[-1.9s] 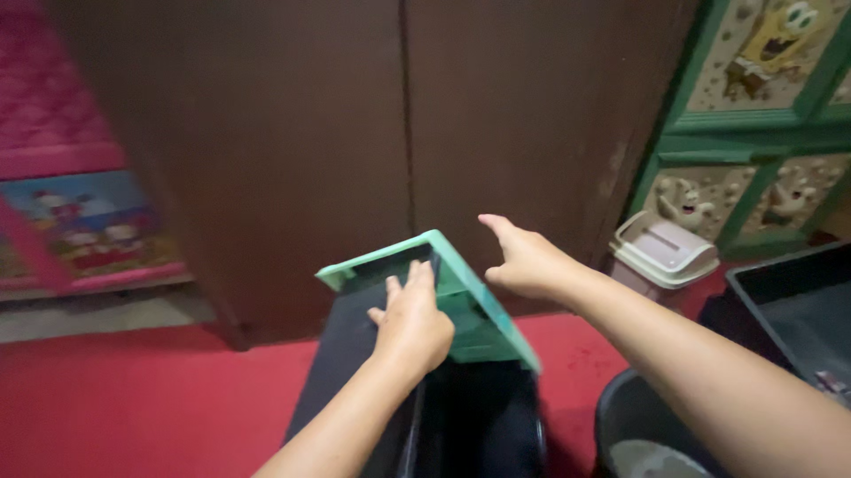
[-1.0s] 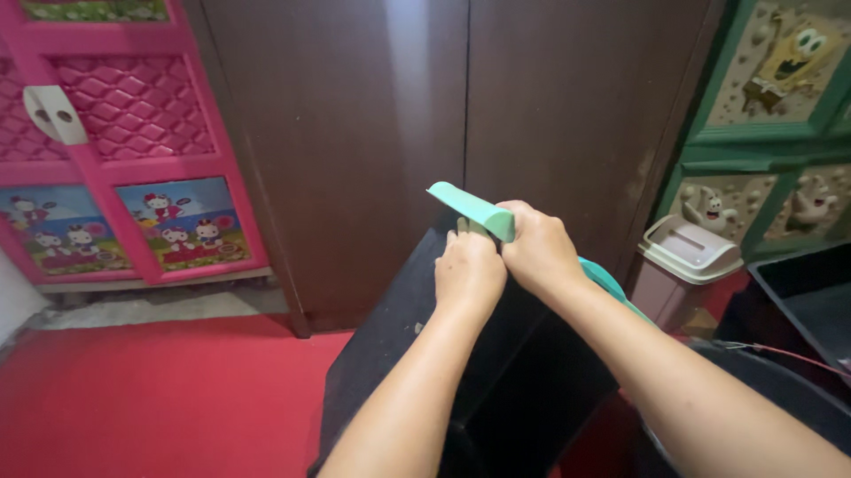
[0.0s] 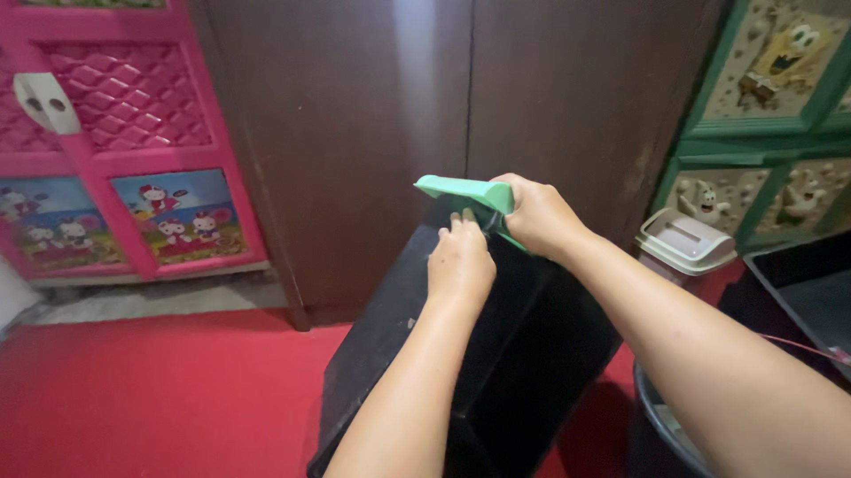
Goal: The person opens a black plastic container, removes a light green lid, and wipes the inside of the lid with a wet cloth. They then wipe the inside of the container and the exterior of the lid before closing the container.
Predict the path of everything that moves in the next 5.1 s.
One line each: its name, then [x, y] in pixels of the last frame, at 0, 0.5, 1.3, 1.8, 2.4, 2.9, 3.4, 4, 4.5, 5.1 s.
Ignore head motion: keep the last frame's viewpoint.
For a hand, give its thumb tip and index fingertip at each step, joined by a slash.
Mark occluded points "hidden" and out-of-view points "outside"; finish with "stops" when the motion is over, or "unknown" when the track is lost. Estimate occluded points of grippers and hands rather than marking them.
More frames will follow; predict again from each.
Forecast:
black plastic container: [481, 352] [484, 351] [478, 367] [482, 357] [466, 367] [459, 360] [493, 340] [501, 285] [517, 285] [509, 274]
light green plastic lid: [489, 202] [518, 238] [442, 250] [422, 227] [372, 255] [385, 227] [269, 249] [315, 325] [420, 379] [478, 397]
left hand: [477, 245]/[465, 212] [418, 240]/[421, 211] [341, 310]/[326, 298] [433, 264]/[414, 194] [440, 207]/[454, 188] [371, 214]/[382, 188] [212, 243]/[200, 236] [245, 307]/[229, 291] [330, 363]/[314, 346] [398, 387]/[378, 364]
right hand: [499, 210]/[491, 190] [531, 281]/[532, 204] [561, 259]/[563, 257] [516, 232]/[518, 222] [488, 252]/[483, 222] [501, 259]/[467, 214] [563, 238]/[547, 219] [582, 266]/[586, 253] [587, 292]/[598, 287] [650, 358]/[644, 353]

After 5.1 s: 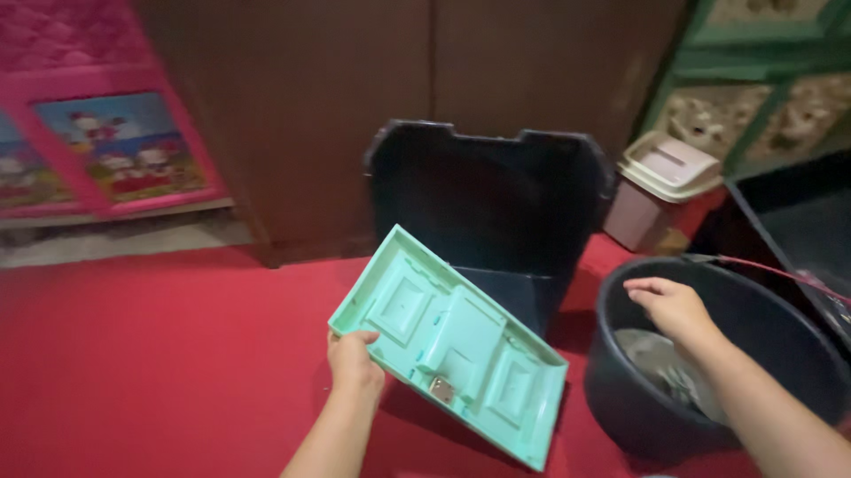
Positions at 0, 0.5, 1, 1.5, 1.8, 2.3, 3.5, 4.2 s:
light green plastic lid: [455, 343] [488, 343] [476, 358] stops
grey-green checked cloth: [675, 381] [675, 381] [710, 395] [712, 353] [695, 378] [781, 288] [783, 312] [837, 291]
left hand: [372, 334]/[351, 310] [409, 311]/[392, 294] [441, 331]/[401, 331] [688, 306]/[695, 296] [679, 338]/[676, 333] [659, 310]/[687, 325] [662, 294]/[704, 321] [779, 316]/[772, 307]
right hand: [632, 296]/[627, 289] [701, 397]/[686, 373] [672, 436]/[680, 441] [686, 364]/[681, 343] [664, 402]/[648, 385] [752, 310]/[745, 288] [716, 319]/[711, 310] [705, 304]/[695, 310]

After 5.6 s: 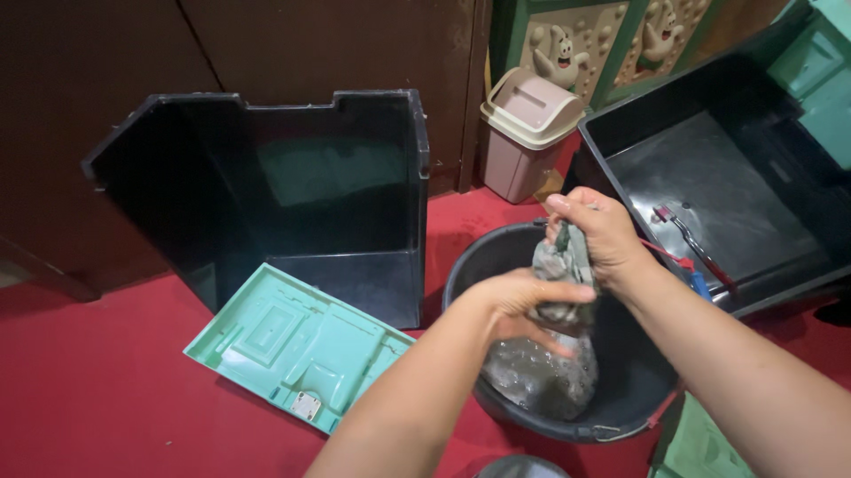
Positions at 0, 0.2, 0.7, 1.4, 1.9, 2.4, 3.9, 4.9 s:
light green plastic lid: [319, 356] [319, 356] [319, 356] [319, 356] [326, 416] [342, 389] [361, 391] [354, 384]
grey-green checked cloth: [564, 276] [556, 263] [546, 281] [518, 249] [313, 370] [262, 407] [258, 435] [232, 375]
left hand: [577, 299]/[581, 288] [591, 294]/[575, 273] [534, 290]/[529, 278] [452, 262]/[462, 246] [209, 410]/[205, 379] [189, 418]/[183, 390] [202, 456]/[230, 394] [203, 411]/[215, 399]
right hand: [553, 202]/[565, 215] [519, 212]/[539, 223] [537, 225]/[543, 231] [526, 243]/[508, 226] [306, 375]/[312, 328] [265, 416]/[256, 390] [231, 450]/[248, 439] [217, 387]/[223, 345]

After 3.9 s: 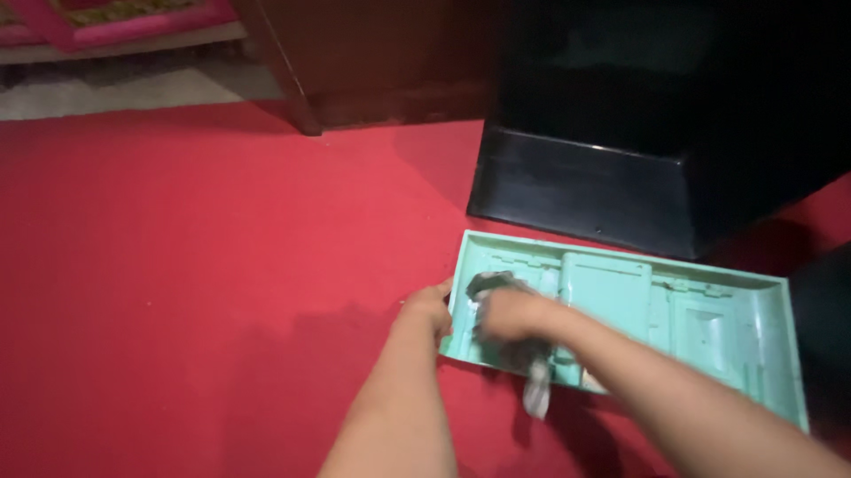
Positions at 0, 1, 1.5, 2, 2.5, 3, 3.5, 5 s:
light green plastic lid: [612, 319] [608, 308] [610, 310] [604, 312] [603, 316] [591, 312] [643, 298] [613, 345]
grey-green checked cloth: [512, 332] [483, 258] [482, 263] [488, 271] [508, 285] [567, 299] [535, 234] [597, 336]
left hand: [435, 332]/[458, 277] [441, 287]/[447, 278] [441, 289]/[448, 274] [437, 295]/[449, 278] [434, 289]/[444, 274] [451, 278]/[466, 249] [512, 288]/[523, 221] [495, 286]/[527, 202]
right hand: [485, 338]/[495, 332] [466, 266]/[474, 222] [470, 270]/[477, 222] [467, 271]/[476, 235] [514, 287]/[514, 286] [586, 248]/[577, 257] [549, 227]/[540, 208] [609, 236]/[577, 207]

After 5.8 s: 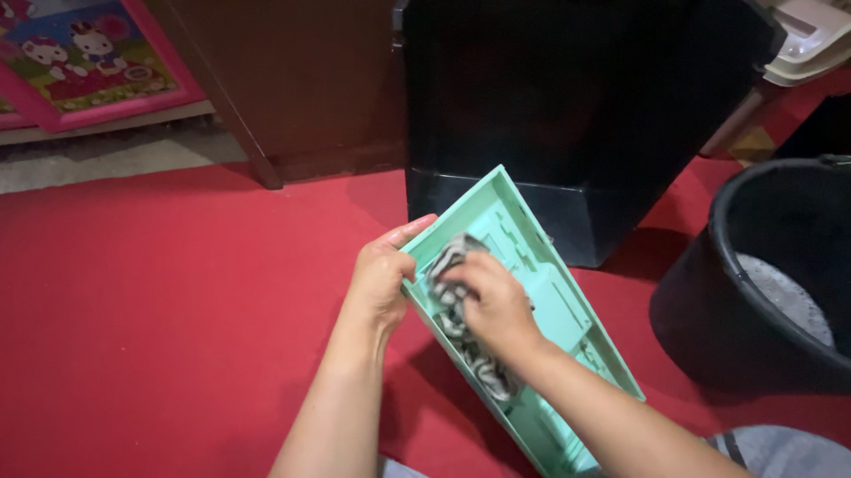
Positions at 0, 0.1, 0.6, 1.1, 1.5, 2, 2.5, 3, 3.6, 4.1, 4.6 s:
light green plastic lid: [521, 325] [521, 327] [517, 332] [505, 334] [506, 331] [516, 337] [512, 335] [507, 335] [511, 334] stops
grey-green checked cloth: [465, 319] [486, 320] [501, 341] [506, 350] [516, 354] [545, 349] [513, 345] [515, 355] [516, 352] [522, 345] [529, 357]
left hand: [414, 275]/[434, 221] [417, 275]/[435, 221] [420, 278]/[441, 219] [433, 281]/[467, 215] [438, 275]/[473, 211] [436, 274]/[472, 208] [432, 274]/[468, 212] [435, 274]/[469, 214] stops
right hand: [474, 293]/[448, 275] [494, 262]/[476, 241] [515, 259]/[511, 239] [491, 222]/[484, 203] [543, 289]/[531, 267] [623, 273]/[615, 272] [501, 192]/[502, 181] [520, 259]/[512, 237] [512, 233]/[504, 215] [507, 220]/[500, 202] [562, 284]/[540, 270]

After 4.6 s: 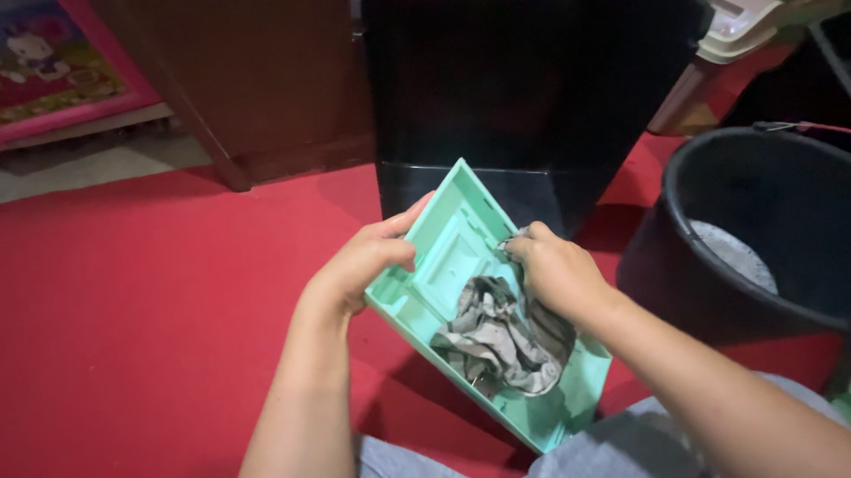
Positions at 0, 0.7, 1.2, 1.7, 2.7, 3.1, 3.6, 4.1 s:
grey-green checked cloth: [505, 335] [496, 329] [497, 332] [498, 336] [507, 341] [503, 350] [519, 369] [521, 378]
right hand: [531, 262]/[510, 250] [468, 218]/[465, 209] [484, 235]/[476, 226] [493, 253]/[485, 238] [500, 274]/[496, 264] [512, 319]/[486, 299] [501, 329]/[469, 330] [475, 316]/[473, 302]

